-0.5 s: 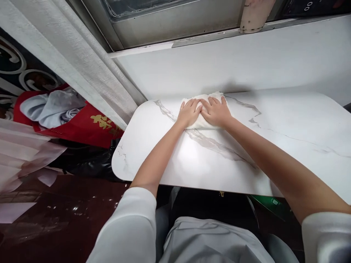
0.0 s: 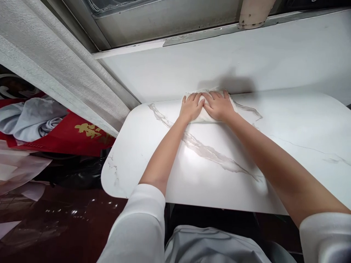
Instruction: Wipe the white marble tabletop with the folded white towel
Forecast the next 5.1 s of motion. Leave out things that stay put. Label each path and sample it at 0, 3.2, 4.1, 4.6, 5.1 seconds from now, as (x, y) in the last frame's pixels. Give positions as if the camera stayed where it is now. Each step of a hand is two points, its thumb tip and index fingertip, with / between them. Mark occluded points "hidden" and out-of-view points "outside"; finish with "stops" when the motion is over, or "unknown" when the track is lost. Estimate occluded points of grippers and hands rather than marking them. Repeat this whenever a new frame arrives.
folded white towel: (206, 107) (241, 123) (257, 123) (305, 190) (294, 128)
left hand: (202, 99)/(202, 94) (234, 118)/(230, 108) (253, 118)/(249, 106) (301, 183)/(291, 157) (298, 123)/(291, 109)
right hand: (204, 102)/(202, 94) (240, 110)/(239, 100) (258, 115)/(256, 102) (302, 179)/(294, 154) (300, 119)/(294, 107)

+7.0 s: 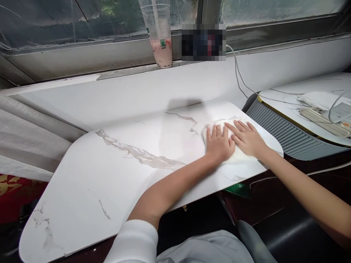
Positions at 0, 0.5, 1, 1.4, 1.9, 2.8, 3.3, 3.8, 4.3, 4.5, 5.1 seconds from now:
folded white towel: (230, 142) (200, 114) (202, 118) (205, 153) (191, 159) (172, 121) (173, 150) (168, 187) (152, 144) (145, 131) (145, 144)
left hand: (230, 138)/(225, 126) (198, 109)/(197, 103) (198, 115)/(196, 109) (204, 152)/(200, 138) (188, 156)/(186, 143) (162, 117)/(165, 111) (163, 145)/(165, 135) (159, 185)/(159, 165) (143, 141)/(144, 132) (136, 128)/(139, 121) (136, 143)/(136, 133)
right hand: (232, 134)/(226, 124) (201, 107)/(198, 101) (201, 113)/(198, 106) (205, 149)/(201, 135) (191, 152)/(186, 139) (167, 116)/(166, 108) (167, 145)/(165, 131) (164, 181)/(160, 162) (147, 139)/(148, 128) (142, 125)/(144, 120) (140, 140)/(141, 129)

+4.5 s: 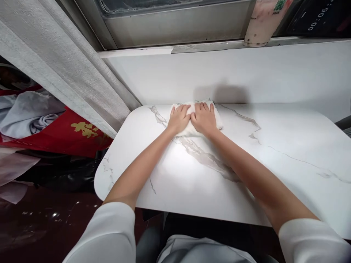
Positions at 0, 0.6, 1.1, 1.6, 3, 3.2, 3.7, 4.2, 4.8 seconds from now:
folded white towel: (194, 119) (192, 133) (184, 188) (170, 144) (144, 163) (136, 178) (142, 147) (152, 117) (152, 130)
left hand: (188, 113)/(190, 107) (185, 129)/(186, 119) (174, 185)/(177, 165) (161, 141)/(164, 130) (133, 161)/(138, 146) (123, 177)/(130, 159) (133, 144)/(139, 134) (146, 113)/(150, 108) (144, 127)/(149, 119)
right hand: (194, 112)/(196, 107) (190, 128)/(192, 116) (178, 185)/(181, 161) (164, 141)/(167, 126) (135, 163)/(140, 144) (125, 181)/(131, 158) (135, 147)/(140, 132) (146, 114)/(151, 106) (144, 130)/(149, 118)

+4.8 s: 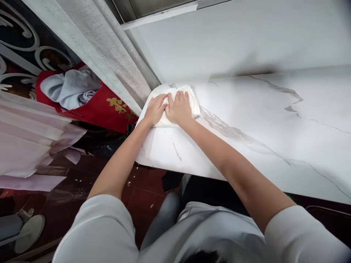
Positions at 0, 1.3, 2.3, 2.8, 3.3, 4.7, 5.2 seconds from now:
folded white towel: (173, 107) (212, 95) (260, 156) (261, 98) (264, 89) (307, 96) (309, 91)
left hand: (165, 103)/(169, 97) (204, 89)/(208, 82) (256, 148)/(257, 131) (259, 92)/(259, 83) (263, 80)/(262, 72) (312, 87)/(308, 77) (314, 83)/(312, 73)
right hand: (166, 105)/(170, 94) (208, 90)/(209, 79) (257, 152)/(256, 131) (263, 93)/(261, 82) (269, 81)/(266, 70) (316, 89)/(311, 77) (319, 84)/(313, 72)

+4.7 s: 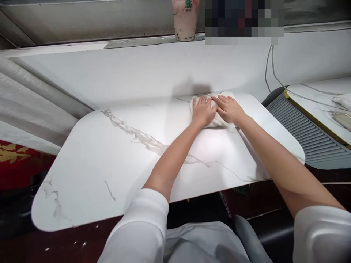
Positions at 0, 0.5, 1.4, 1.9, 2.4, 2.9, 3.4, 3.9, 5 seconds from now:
folded white towel: (214, 111) (215, 107) (250, 174) (238, 116) (241, 102) (258, 131) (250, 159) (219, 116) (205, 156)
left hand: (213, 106)/(211, 98) (214, 103)/(212, 96) (249, 169)/(242, 148) (237, 112)/(235, 104) (240, 99)/(239, 92) (258, 127)/(255, 116) (251, 154)/(246, 137) (219, 111)/(218, 103) (200, 151)/(199, 136)
right hand: (215, 107)/(212, 98) (216, 103)/(213, 95) (247, 170)/(244, 147) (238, 112)/(235, 102) (242, 98)/(238, 91) (261, 127)/(256, 115) (253, 153)/(249, 135) (222, 112)/(220, 102) (202, 153)/(200, 135)

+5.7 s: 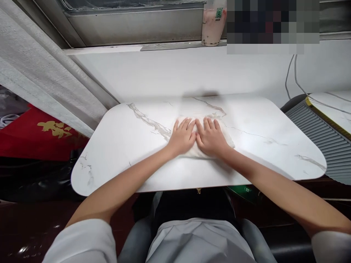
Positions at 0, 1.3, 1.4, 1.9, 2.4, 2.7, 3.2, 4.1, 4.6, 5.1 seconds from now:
folded white towel: (201, 138) (184, 151) (182, 160) (168, 155) (154, 113) (153, 110) (144, 143) (120, 147) (127, 117) (128, 119)
left hand: (193, 132)/(195, 122) (176, 148)/(177, 135) (173, 158)/(175, 143) (161, 152)/(162, 138) (147, 109)/(150, 103) (146, 107)/(149, 101) (134, 142)/(137, 130) (108, 143)/(115, 133) (118, 113)/(124, 107) (119, 116)/(125, 110)
right hand: (196, 133)/(197, 120) (178, 149)/(179, 133) (176, 159)/(176, 141) (164, 153)/(164, 136) (150, 110)/(151, 101) (149, 108)/(150, 99) (136, 144)/(138, 128) (109, 147)/(114, 130) (119, 114)/(124, 105) (121, 118)/(125, 108)

